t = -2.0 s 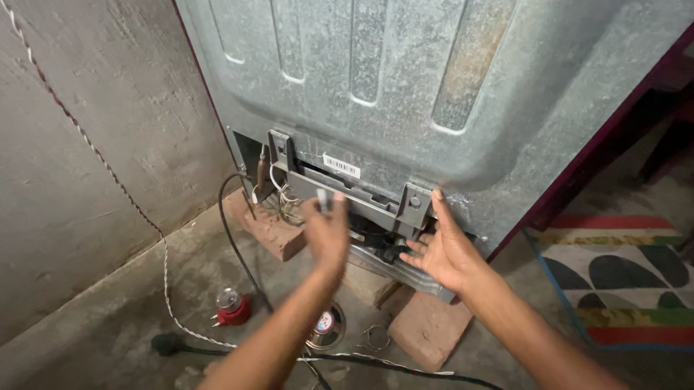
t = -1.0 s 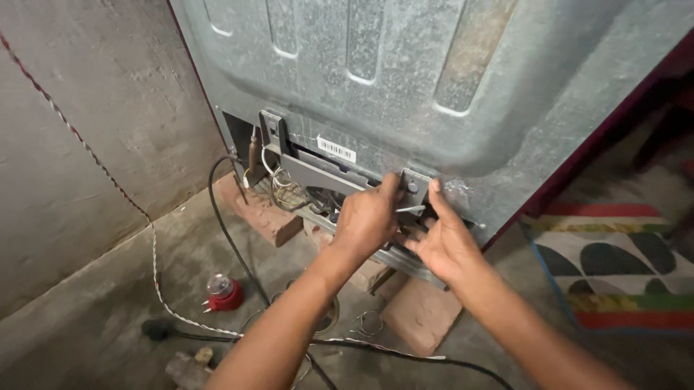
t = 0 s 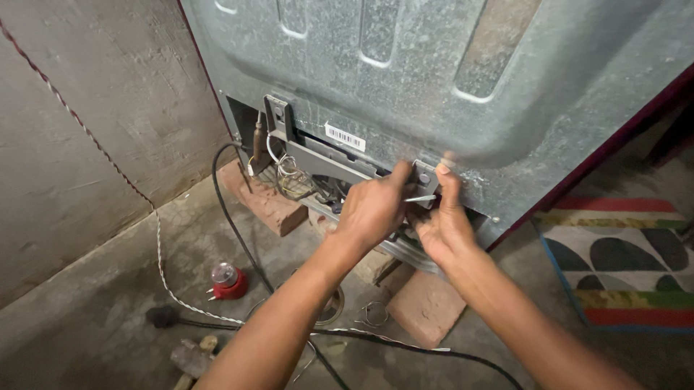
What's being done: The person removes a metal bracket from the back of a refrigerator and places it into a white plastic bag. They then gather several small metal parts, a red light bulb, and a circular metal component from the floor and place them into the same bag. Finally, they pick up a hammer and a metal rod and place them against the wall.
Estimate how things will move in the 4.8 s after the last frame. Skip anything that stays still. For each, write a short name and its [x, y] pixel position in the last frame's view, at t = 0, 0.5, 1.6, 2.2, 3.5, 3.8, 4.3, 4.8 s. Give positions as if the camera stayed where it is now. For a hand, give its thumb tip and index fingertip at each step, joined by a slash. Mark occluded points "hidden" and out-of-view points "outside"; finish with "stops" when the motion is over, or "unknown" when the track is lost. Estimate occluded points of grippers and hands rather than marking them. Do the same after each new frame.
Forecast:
black-handled screwdriver: [415, 199] [413, 200] [324, 204] [310, 185] hidden [284, 266] [283, 269] [290, 283]
small round speaker: [333, 304] [333, 304] [333, 304] [333, 304] [333, 304] [333, 304] [308, 296] [314, 295]
left hand: [411, 192]/[404, 176] [408, 189]/[403, 176] [339, 203]/[335, 194] [320, 188]/[318, 173] [302, 269]/[295, 266] [293, 271]/[285, 268] [290, 282]/[286, 272] [296, 296]/[295, 283]
right hand: [445, 170]/[429, 170] [448, 169]/[416, 178] [426, 222]/[426, 212] [370, 239]/[360, 206] [333, 251]/[319, 224] [335, 276]/[320, 251] [320, 322]/[309, 271] [322, 311]/[323, 267]

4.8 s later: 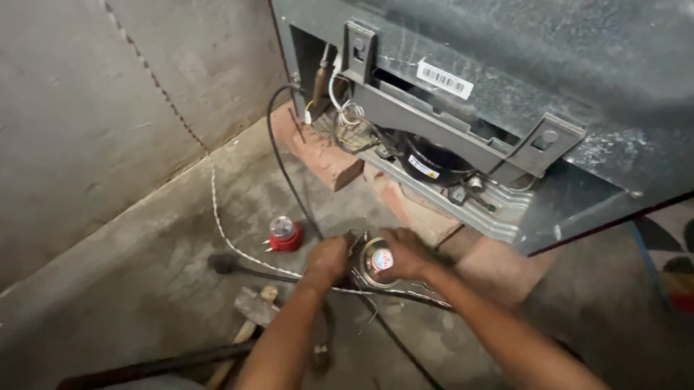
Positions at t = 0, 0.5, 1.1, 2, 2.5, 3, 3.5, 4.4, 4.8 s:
black-handled screwdriver: [352, 247] [364, 281] [410, 309] stops
small round speaker: [377, 261] [408, 253] [403, 256] [391, 254] [398, 264] [411, 275] stops
metal hose clamp: hidden hidden hidden hidden hidden hidden hidden [346, 240] [353, 223]
left hand: [352, 259]/[350, 245] [365, 271]/[366, 262] [358, 265]/[352, 255] [339, 255]/[333, 255] [339, 255]/[335, 252] [351, 262]/[349, 251] [344, 263]/[340, 258] [344, 244]/[343, 242] [345, 229]/[350, 228]
right hand: [380, 277]/[381, 231] [411, 233]/[403, 250] [404, 243]/[405, 246] [390, 258]/[404, 238] [397, 269]/[413, 250] [408, 277]/[419, 263] [381, 258]/[381, 245] [372, 237]/[368, 223] [369, 220]/[365, 206]

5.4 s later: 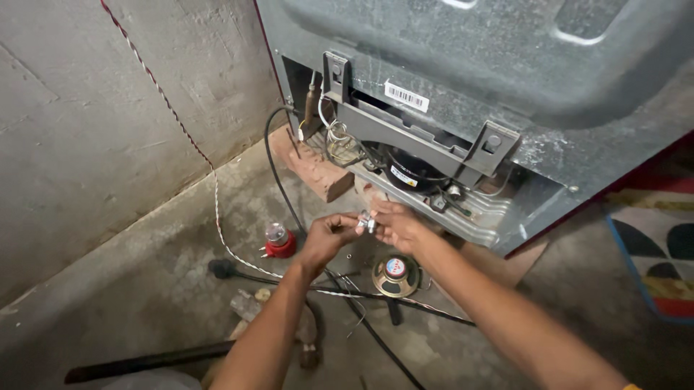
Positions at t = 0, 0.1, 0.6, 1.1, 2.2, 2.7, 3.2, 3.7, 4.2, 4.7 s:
metal hose clamp: [371, 223] [379, 224] [371, 221] [375, 228] [375, 216] stops
left hand: [360, 231]/[361, 227] [363, 232]/[364, 229] [363, 229]/[363, 224] [366, 229]/[362, 231] [367, 226]/[368, 222] [368, 221]/[365, 221] [363, 221]/[350, 194] [364, 218]/[367, 214] [361, 208]/[368, 199] [373, 226]/[371, 199]
right hand: [373, 213]/[372, 201] [379, 212]/[374, 205] [373, 213]/[372, 200] [373, 219]/[371, 204] [379, 208]/[372, 202] [378, 211]/[373, 202] [380, 208]/[373, 193] [375, 216]/[366, 196] [373, 222]/[366, 188] [379, 198]/[361, 195]

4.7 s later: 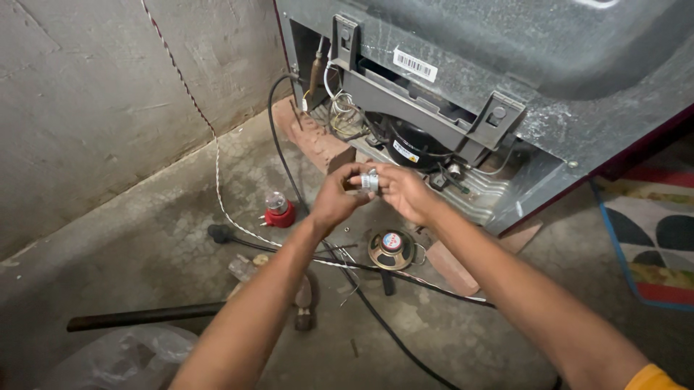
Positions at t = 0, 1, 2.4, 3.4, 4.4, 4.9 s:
metal hose clamp: [373, 182] [379, 183] [364, 138] [328, 60] outside outside
metal hose clamp: [365, 182] [374, 183] [361, 142] [319, 63] outside outside
left hand: [373, 196]/[372, 170] [365, 191]/[366, 169] [344, 158]/[318, 118] [320, 52]/[330, 45] outside outside
right hand: [380, 169]/[362, 166] [387, 171]/[380, 155] [353, 163]/[350, 139] [320, 79]/[317, 44] outside outside

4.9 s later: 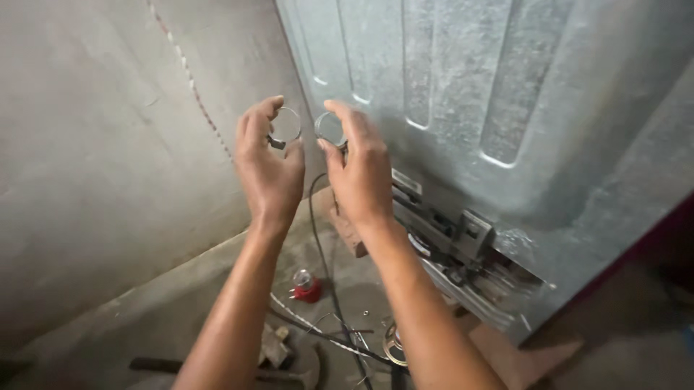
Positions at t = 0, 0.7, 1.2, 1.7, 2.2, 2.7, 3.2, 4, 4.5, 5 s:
metal hose clamp: [331, 129] [269, 131] [220, 182] [197, 236] [236, 254] [239, 274] [233, 281] [233, 266] [234, 281] [340, 251]
metal hose clamp: [284, 127] [229, 152] [189, 186] [166, 243] [233, 257] [237, 277] [231, 285] [231, 271] [232, 284] [337, 254]
white plastic bag: outside outside outside outside outside outside outside outside [116, 339] [244, 287]
left hand: [297, 143]/[277, 103] [202, 144]/[220, 140] [203, 193]/[189, 167] [177, 251]/[169, 229] [200, 270]/[199, 246] [172, 370]/[161, 363] [165, 372]/[146, 350] [101, 290]/[106, 273] [89, 241]/[111, 207] [178, 262]/[194, 225]
right hand: [322, 143]/[331, 103] [263, 133]/[271, 111] [220, 163]/[221, 151] [185, 222]/[181, 224] [223, 243]/[224, 234] [225, 257]/[228, 257] [220, 263]/[222, 265] [220, 247]/[219, 251] [209, 272]/[205, 261] [321, 238]/[324, 220]

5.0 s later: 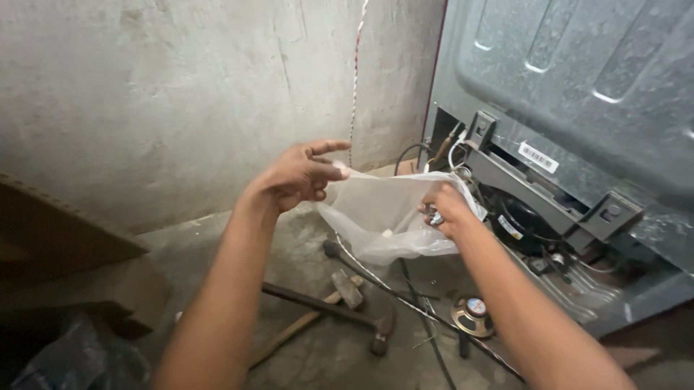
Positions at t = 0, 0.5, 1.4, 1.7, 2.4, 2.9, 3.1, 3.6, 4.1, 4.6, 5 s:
metal hose clamp: [436, 217] hidden hidden [408, 249] hidden hidden hidden hidden [346, 256] [352, 248] [371, 255]
metal hose clamp: [433, 219] hidden hidden [405, 251] hidden hidden hidden hidden [340, 254] [348, 245] [367, 254]
white plastic bag: [390, 217] [409, 243] [375, 264] [377, 265] [337, 251] [325, 254] [324, 250] [327, 231] [312, 265] [309, 257] [315, 254]
left hand: [343, 177]/[348, 150] [359, 206]/[357, 207] [331, 249]/[340, 252] [346, 270]/[351, 251] [297, 232]/[295, 226] [290, 249]/[293, 253] [292, 252]/[294, 254] [306, 247]/[313, 246] [282, 222]/[271, 214] [304, 281]/[298, 265] [285, 245]/[271, 242]
right hand: [422, 200]/[424, 185] [436, 237]/[428, 218] [401, 258]/[401, 259] [390, 233]/[389, 235] [359, 249]/[360, 243] [336, 236]/[354, 208] [330, 242]/[340, 211] [318, 229]/[324, 212] [324, 236]/[324, 242] [343, 222]/[338, 232] [352, 230]/[355, 238]

